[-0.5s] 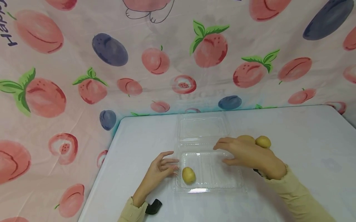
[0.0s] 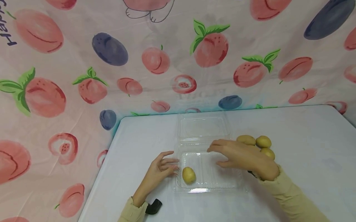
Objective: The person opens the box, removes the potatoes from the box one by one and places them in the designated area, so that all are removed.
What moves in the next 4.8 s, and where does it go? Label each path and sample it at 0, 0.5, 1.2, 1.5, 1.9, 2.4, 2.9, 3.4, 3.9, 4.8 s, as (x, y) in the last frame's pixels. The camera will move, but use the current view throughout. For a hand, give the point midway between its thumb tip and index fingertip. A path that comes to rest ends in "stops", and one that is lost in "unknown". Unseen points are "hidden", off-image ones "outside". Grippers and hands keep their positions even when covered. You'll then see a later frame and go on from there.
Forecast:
small yellow potato: (189, 175) (189, 175) (189, 175) (189, 175) (189, 175) (190, 176) (192, 175) (199, 169) (207, 161) (226, 154)
right hand: (214, 159) (207, 162) (198, 168) (196, 171) (194, 174) (189, 179) (193, 177) (200, 171) (207, 164) (225, 156)

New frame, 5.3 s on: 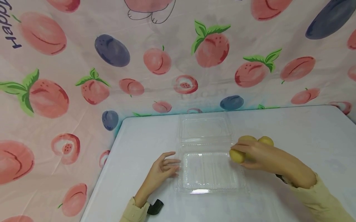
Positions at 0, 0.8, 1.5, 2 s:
small yellow potato: (238, 155) (251, 156) (256, 164) (256, 169)
right hand: (237, 156) (251, 159) (254, 167) (255, 172)

